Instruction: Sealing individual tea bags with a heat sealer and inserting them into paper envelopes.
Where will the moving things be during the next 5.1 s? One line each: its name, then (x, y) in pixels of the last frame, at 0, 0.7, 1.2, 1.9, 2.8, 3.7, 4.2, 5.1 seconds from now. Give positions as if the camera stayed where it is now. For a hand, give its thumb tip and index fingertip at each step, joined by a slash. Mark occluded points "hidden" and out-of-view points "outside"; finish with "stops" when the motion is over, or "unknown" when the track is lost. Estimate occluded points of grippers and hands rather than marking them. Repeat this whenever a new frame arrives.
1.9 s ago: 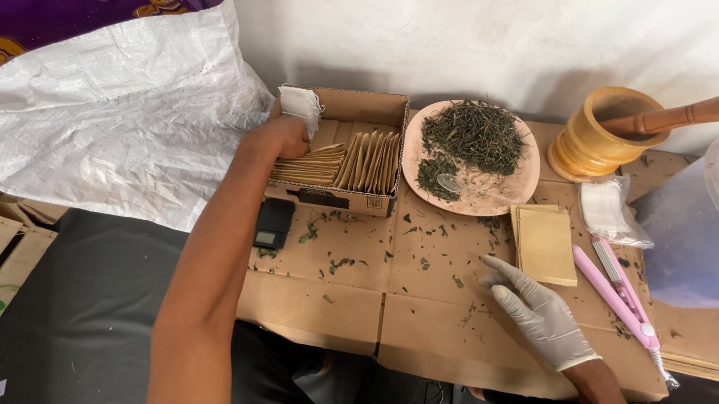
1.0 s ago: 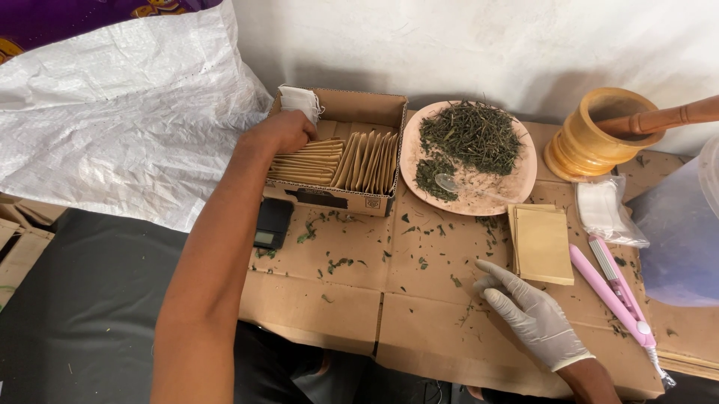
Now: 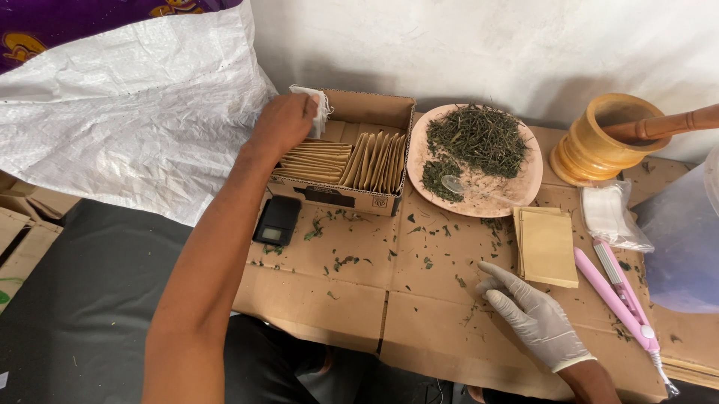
left hand: (312, 98)/(303, 120) (331, 126)/(313, 135) (322, 111)/(307, 129) (327, 124)/(305, 138) (350, 132)/(312, 135) (348, 139)/(342, 146) (344, 157)/(347, 153) (343, 136)/(318, 156)

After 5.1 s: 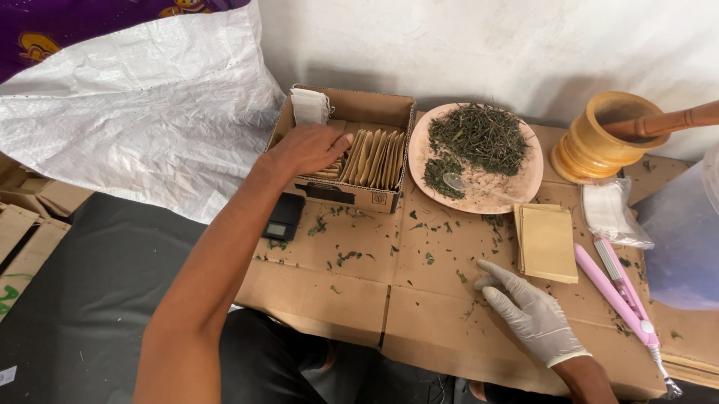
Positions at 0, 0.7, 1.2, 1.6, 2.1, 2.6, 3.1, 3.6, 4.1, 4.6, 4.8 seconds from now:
white tea bag with string: hidden hidden hidden hidden hidden hidden (319, 92) (347, 57) (506, 208) (519, 221) (516, 218)
left hand: (346, 136)/(322, 155) (347, 127)/(340, 139) (335, 124)/(308, 158) (347, 137)/(323, 162) (296, 102)/(308, 88) (298, 94)/(302, 85) (297, 88)/(301, 85) (325, 43)/(340, 13) (504, 189)/(526, 135) (526, 196)/(538, 174) (530, 197)/(540, 181)
right hand: (486, 293)/(482, 266) (485, 293)/(482, 266) (485, 292)/(481, 265) (485, 293)/(481, 267) (486, 292)/(481, 265) (486, 293)/(481, 264) (486, 293)/(481, 267) (490, 292)/(485, 262) (538, 225)/(533, 175) (546, 218)/(557, 176) (484, 249)/(516, 204)

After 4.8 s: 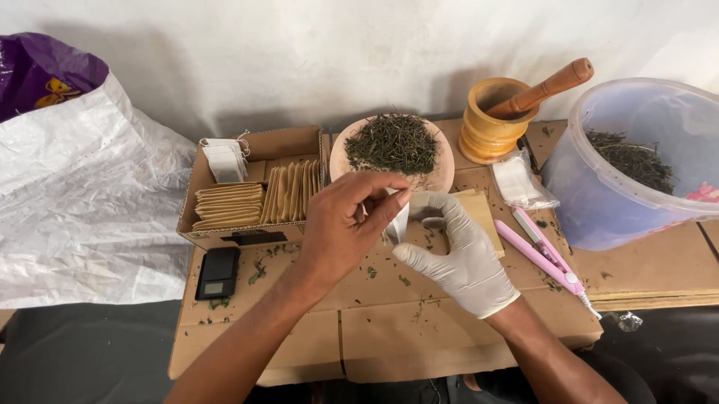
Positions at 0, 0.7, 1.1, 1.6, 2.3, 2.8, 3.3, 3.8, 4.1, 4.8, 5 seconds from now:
white tea bag with string: (397, 219) (401, 237) (402, 276) (386, 258) (418, 248) (384, 276) (376, 273) (372, 272) (381, 280) (378, 285) (380, 287)
pink heat sealer: (541, 251) (541, 251) (541, 251) (541, 251) (541, 251) (541, 251) (549, 249) (579, 256) (486, 284) (430, 282) (427, 282)
left hand: (403, 197)/(406, 181) (385, 237)/(389, 196) (388, 268)/(409, 238) (376, 253)/(379, 243) (358, 269)/(358, 268) (381, 277)/(383, 243) (375, 278)/(371, 238) (370, 276)/(372, 234) (377, 285)/(380, 241) (381, 284)/(382, 244) (383, 287)/(382, 245)
right hand: (386, 252)/(408, 202) (414, 235)/(407, 223) (413, 263)/(389, 256) (393, 274)/(395, 236) (426, 227)/(429, 227) (415, 265)/(409, 252) (543, 271)/(559, 244) (572, 279)/(590, 253) (489, 316)/(485, 271) (427, 310)/(428, 268) (427, 308)/(426, 270)

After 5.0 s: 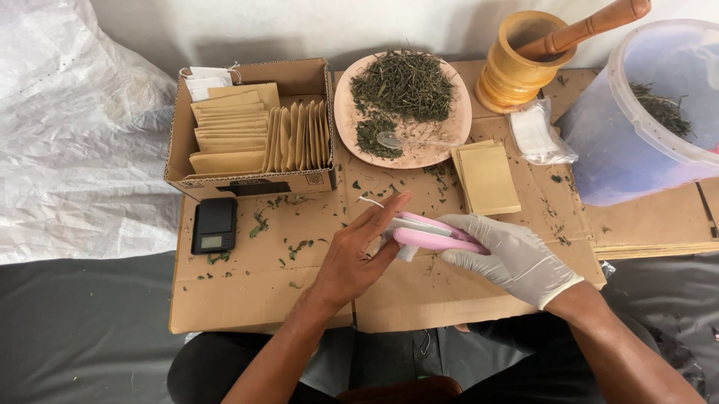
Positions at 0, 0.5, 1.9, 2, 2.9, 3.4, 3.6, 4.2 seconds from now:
left hand: (403, 241)/(407, 195) (407, 243)/(414, 196) (408, 254)/(414, 212) (408, 249)/(410, 212) (409, 246)/(412, 212) (407, 247)/(410, 211) (412, 251)/(414, 208) (404, 237)/(395, 197)

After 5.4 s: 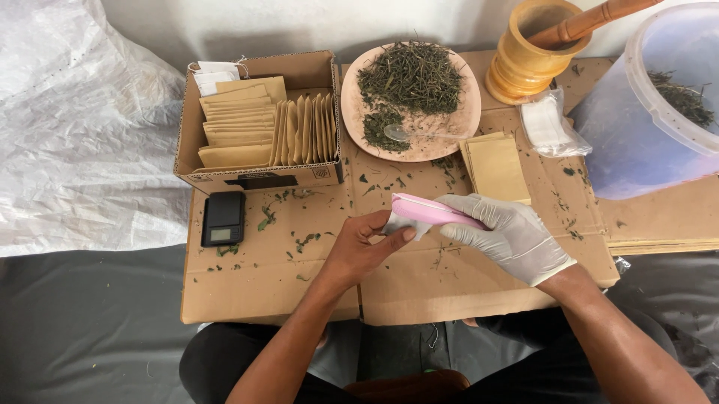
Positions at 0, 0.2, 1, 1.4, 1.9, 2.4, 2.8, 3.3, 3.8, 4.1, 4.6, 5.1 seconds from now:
white tea bag with string: (407, 224) (406, 224) (407, 223) (407, 223) (409, 224) (408, 223) (410, 223) (413, 226) (412, 225) (407, 216) (398, 210) (397, 211)
pink heat sealer: (443, 213) (442, 211) (441, 211) (440, 211) (442, 210) (441, 207) (439, 207) (440, 209) (445, 209) (463, 205) (588, 161) (560, 185)
left hand: (411, 235)/(413, 220) (410, 234)/(411, 220) (409, 235)/(411, 223) (411, 235)/(412, 225) (412, 237)/(412, 227) (412, 235)/(413, 224) (398, 221)/(407, 220) (401, 215)/(414, 220) (399, 213)/(409, 234) (394, 209)/(409, 220) (387, 210)/(397, 212) (384, 211)/(396, 212)
right hand: (446, 235)/(445, 205) (443, 230)/(442, 204) (447, 225)/(439, 203) (446, 224)/(439, 204) (445, 221)/(438, 201) (442, 222)/(442, 196) (445, 225)/(443, 198) (446, 227)/(445, 200) (444, 228)/(445, 201) (462, 224)/(461, 191) (569, 185)/(590, 156) (553, 200)/(570, 179)

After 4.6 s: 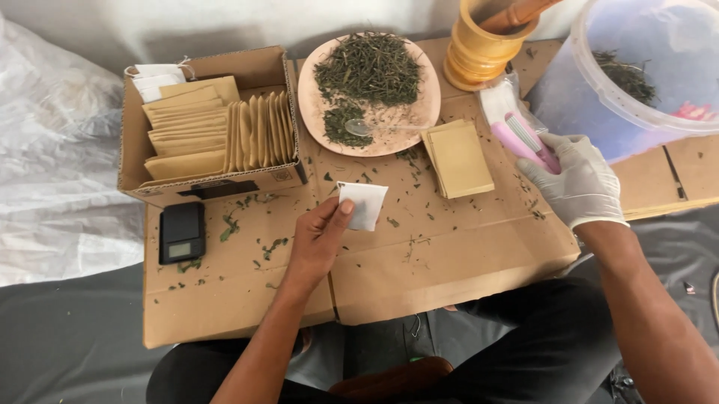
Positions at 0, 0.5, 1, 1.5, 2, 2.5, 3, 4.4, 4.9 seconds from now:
white tea bag with string: (361, 206) (360, 208) (356, 206) (354, 206) (348, 203) (371, 221) (376, 221) (371, 219) (387, 173)
pink heat sealer: (529, 146) (507, 171) (500, 185) stops
brown paper envelope: (461, 159) (461, 159) (461, 159) (461, 159) (452, 156) (457, 134) (380, 226) (367, 235) (344, 210)
left hand: (349, 207)/(360, 208) (346, 209)/(359, 209) (344, 206)/(355, 211) (339, 200)/(358, 206) (332, 200)/(350, 206) (358, 223)/(363, 227) (359, 223)/(368, 220) (354, 221)/(360, 217) (326, 216)/(336, 210)
right hand: (525, 168)/(542, 139) (512, 184)/(526, 162) (520, 168)/(533, 157) (452, 201)/(459, 156) (466, 202)/(464, 174) (488, 136)/(493, 119) (400, 207)/(390, 202) (397, 220)/(372, 213) (392, 202)/(383, 176)

